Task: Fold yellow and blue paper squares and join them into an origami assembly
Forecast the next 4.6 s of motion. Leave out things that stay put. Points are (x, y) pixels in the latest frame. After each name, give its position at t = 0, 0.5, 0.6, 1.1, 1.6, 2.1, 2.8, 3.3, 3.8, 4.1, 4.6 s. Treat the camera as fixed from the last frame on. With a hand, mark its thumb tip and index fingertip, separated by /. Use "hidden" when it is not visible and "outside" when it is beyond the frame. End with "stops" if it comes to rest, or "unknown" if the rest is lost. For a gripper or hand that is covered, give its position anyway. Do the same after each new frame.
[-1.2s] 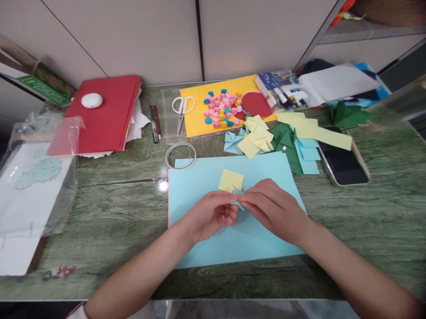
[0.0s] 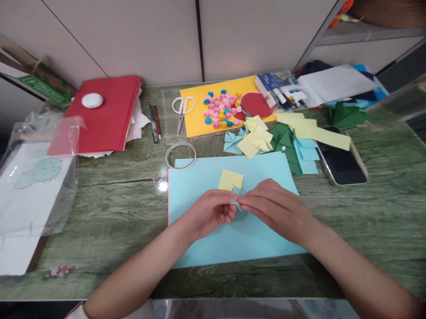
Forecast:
light blue folded paper unit: (237, 202) (238, 202) (238, 202) (237, 201) (237, 201) (236, 197) (235, 194) (240, 192) (246, 193) (251, 198) (246, 191)
left hand: (237, 197)/(236, 206) (239, 197)/(236, 207) (238, 196)/(235, 205) (238, 196)/(234, 205) (239, 198)/(234, 206) (238, 196)/(233, 208) (241, 197)/(231, 212) (241, 196)/(233, 213) (245, 198)/(244, 214) (247, 200)/(249, 215) (240, 195)/(233, 200)
right hand: (250, 209)/(241, 207) (248, 207)/(243, 207) (249, 207)/(241, 205) (250, 209)/(239, 204) (249, 208)/(240, 205) (248, 205)/(240, 203) (247, 207)/(241, 204) (272, 175)/(266, 175) (293, 154)/(282, 149) (257, 198)/(249, 190) (251, 196)/(254, 200)

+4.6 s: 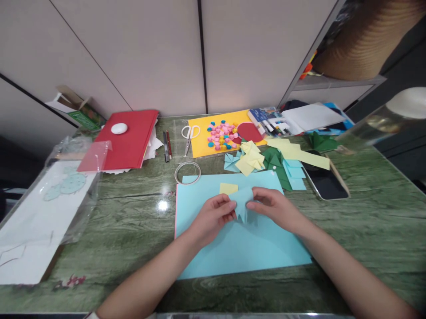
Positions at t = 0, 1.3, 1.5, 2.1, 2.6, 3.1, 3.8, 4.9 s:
light blue folded paper unit: (242, 201) (262, 184) (262, 188) (263, 190) (264, 209) (255, 204) (247, 204) (251, 222)
yellow folded paper unit: (228, 190) (233, 201) (232, 202) (228, 201) (240, 231) (239, 220) (229, 208) (234, 216)
left hand: (237, 203)/(232, 208) (236, 210)/(232, 200) (236, 213)/(232, 192) (234, 211)/(232, 195) (250, 241)/(241, 217) (246, 230)/(244, 217) (240, 214)/(237, 201) (243, 226)/(240, 218)
right hand: (246, 205)/(249, 210) (268, 189)/(272, 192) (268, 193)/(269, 195) (270, 195)/(270, 196) (270, 214)/(266, 213) (262, 208)/(265, 212) (253, 209)/(250, 200) (261, 222)/(255, 228)

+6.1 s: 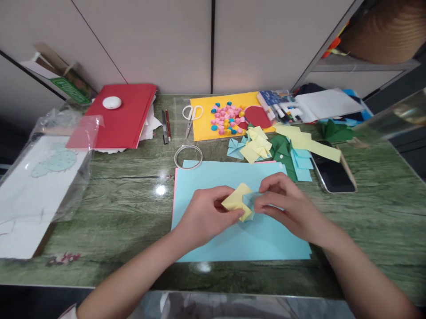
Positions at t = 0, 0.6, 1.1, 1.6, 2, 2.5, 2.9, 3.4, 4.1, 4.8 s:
light blue folded paper unit: (251, 204) (247, 201) (246, 202) (244, 202) (244, 203) stops
left hand: (243, 213)/(242, 207) (240, 210)/(240, 205) (241, 206)/(241, 201) (238, 206)/(235, 209) (240, 208)/(237, 208) (238, 209)/(238, 209) (238, 210)/(236, 211) (238, 209)/(237, 209) (236, 207)/(239, 193) (237, 208)/(239, 201)
right hand: (261, 206)/(257, 212) (258, 205)/(255, 209) (254, 203)/(252, 207) (254, 207)/(251, 211) (253, 205)/(251, 210) (252, 204)/(250, 210) (253, 205)/(251, 210) (252, 204)/(250, 210) (252, 206)/(249, 211) (250, 204)/(247, 209)

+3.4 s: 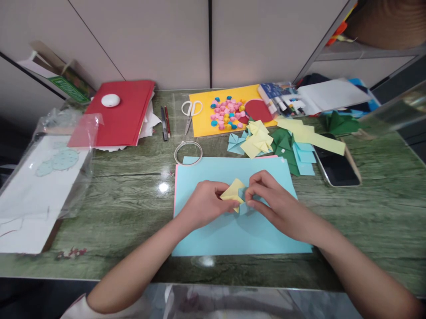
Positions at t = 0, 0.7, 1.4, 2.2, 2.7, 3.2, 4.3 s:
left hand: (238, 204)/(237, 204) (236, 202)/(239, 188) (237, 203)/(239, 196) (234, 201)/(234, 199) (238, 202)/(235, 205) (239, 206)/(232, 211) (236, 203)/(226, 208)

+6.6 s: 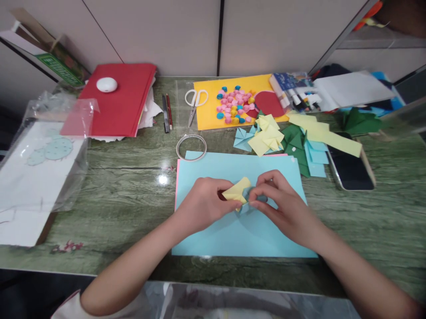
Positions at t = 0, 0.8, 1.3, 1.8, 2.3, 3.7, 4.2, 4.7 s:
light blue folded paper unit: (247, 199) (249, 198) (250, 197) (252, 196) (253, 188) (254, 188) (260, 184) (262, 183)
left hand: (240, 204)/(231, 208) (241, 202)/(239, 205) (240, 201)/(241, 201) (247, 202)/(245, 195) (248, 188)/(246, 191) (249, 195)/(251, 190) (246, 194)/(250, 189) (243, 189)/(248, 186)
right hand: (255, 201)/(253, 204) (256, 198)/(255, 201) (256, 197)/(254, 199) (254, 195)/(256, 192) (258, 185)/(258, 183) (259, 183)/(260, 186) (266, 177)/(266, 181) (268, 175)/(269, 180)

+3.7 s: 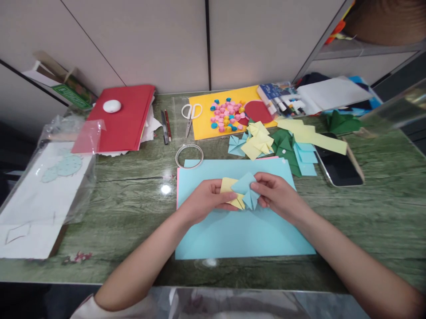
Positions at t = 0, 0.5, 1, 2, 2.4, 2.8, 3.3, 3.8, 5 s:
light blue folded paper unit: (247, 190) (252, 186) (253, 184) (257, 183) (257, 186) (255, 190) (256, 184) (263, 181) (257, 196)
yellow folded paper unit: (232, 192) (232, 191) (232, 191) (228, 186) (232, 186) (232, 189) (232, 181) (230, 182) (240, 187)
left hand: (240, 196)/(243, 192) (238, 195)/(242, 191) (235, 191)/(240, 188) (232, 188)/(230, 185) (235, 186)/(238, 181) (237, 188)/(239, 184) (235, 184)/(225, 160) (234, 186)/(236, 184) (241, 197)/(245, 197)
right hand: (250, 185)/(253, 188) (256, 178)/(257, 183) (257, 177)/(260, 182) (263, 176)/(265, 182) (262, 178)/(267, 183) (260, 179)/(265, 185) (263, 176)/(266, 181) (269, 172)/(271, 176) (261, 185)/(267, 188)

